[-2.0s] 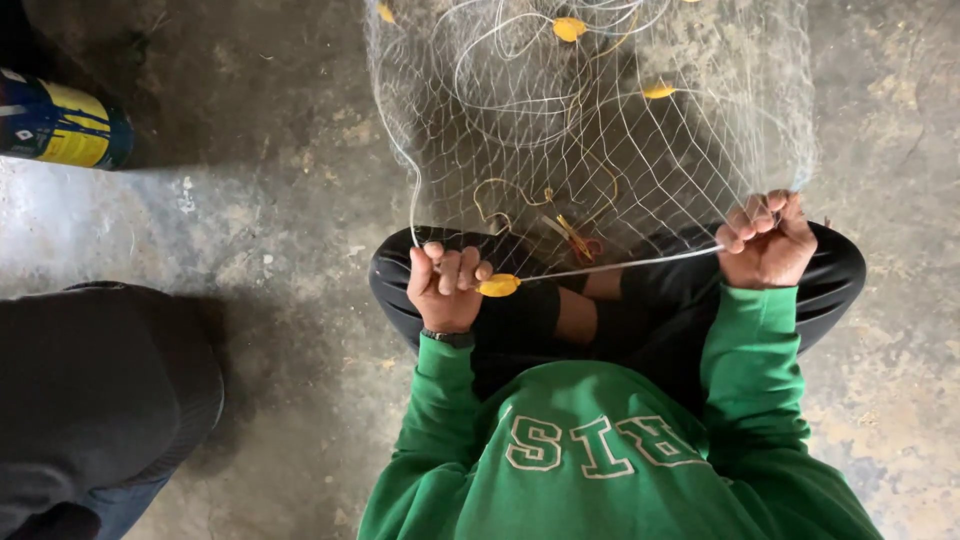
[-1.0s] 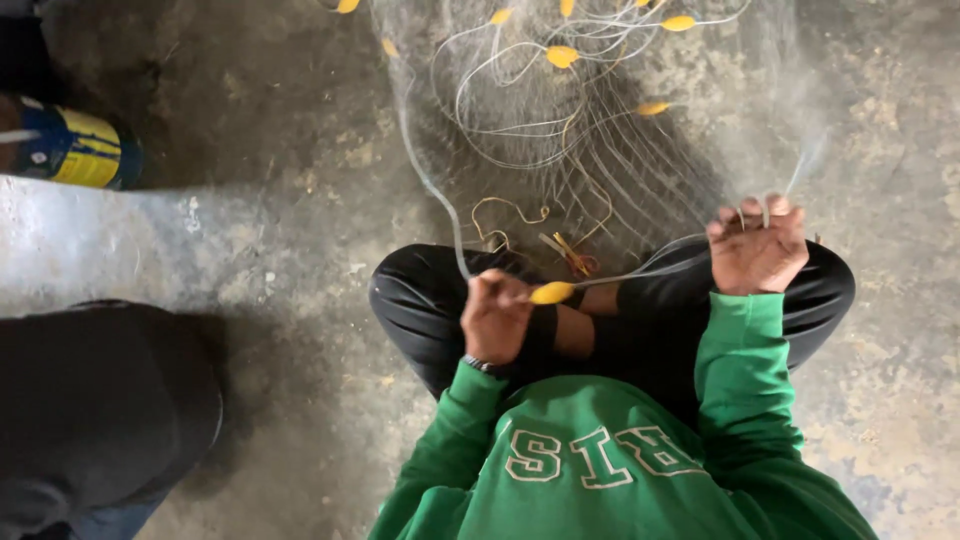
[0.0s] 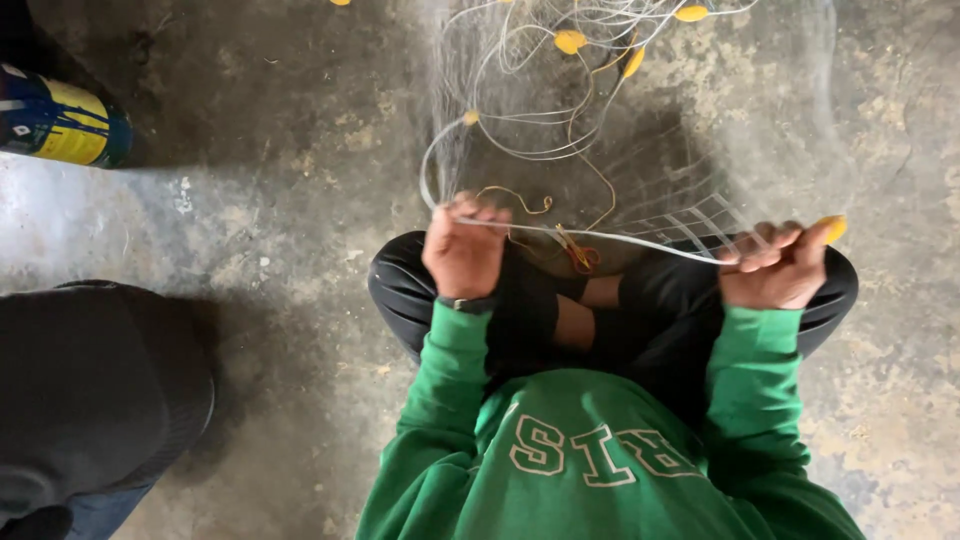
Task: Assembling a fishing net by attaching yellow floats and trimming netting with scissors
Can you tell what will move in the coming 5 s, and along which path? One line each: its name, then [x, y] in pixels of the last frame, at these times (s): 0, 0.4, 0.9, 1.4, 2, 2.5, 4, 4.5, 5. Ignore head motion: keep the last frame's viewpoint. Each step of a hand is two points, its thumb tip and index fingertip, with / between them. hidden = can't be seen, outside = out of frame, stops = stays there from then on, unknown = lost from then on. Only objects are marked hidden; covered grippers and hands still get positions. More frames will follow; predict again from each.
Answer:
white fishing net with yellow floats: [607, 112] [593, 124] [605, 136] [611, 143] [586, 141] [511, 145] [570, 174] [544, 173] [529, 172]
left hand: [444, 213]/[457, 209] [410, 249]/[421, 251] [424, 249]/[431, 248] [472, 252]/[480, 261] [545, 311]/[543, 314] [558, 340]/[543, 346] [526, 280]/[535, 295] [504, 277]/[515, 285] [489, 263]/[504, 286]
right hand: [832, 228]/[785, 237] [859, 207]/[819, 208] [852, 208]/[811, 207] [859, 211]/[819, 212] [852, 219]/[820, 211] [611, 233]/[562, 223] [690, 285]/[681, 297] [642, 265]/[624, 271] [620, 257]/[606, 261]

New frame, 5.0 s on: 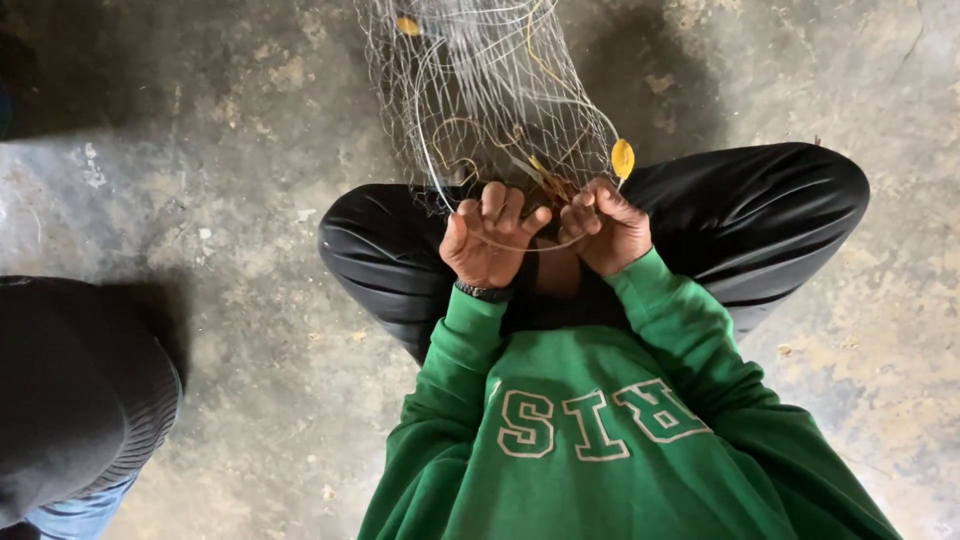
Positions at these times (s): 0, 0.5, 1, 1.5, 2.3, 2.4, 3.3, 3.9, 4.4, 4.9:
white fishing net with yellow floats: [487, 98] [456, 106] [453, 101] [444, 97] [440, 109] stops
small scissors with orange handles: [546, 179] [546, 179] [540, 182] [557, 187] [544, 199] [536, 195] [517, 182] [521, 202] [506, 190] [504, 187]
left hand: [451, 217]/[472, 242] [435, 219]/[456, 237] [434, 218]/[451, 233] [428, 218]/[453, 239] [433, 226]/[456, 240] [432, 227]/[455, 240] [432, 228]/[455, 241] [434, 228]/[461, 239] [437, 229]/[458, 227] [439, 229]/[460, 229]
right hand: [603, 193]/[588, 199] [573, 194]/[568, 182] [549, 166]/[559, 171] [563, 201]/[563, 168] [555, 199]/[557, 199] [543, 194]/[552, 196] [529, 178]/[549, 195] [534, 204]/[552, 214] [520, 194]/[540, 200] [520, 194]/[537, 204]

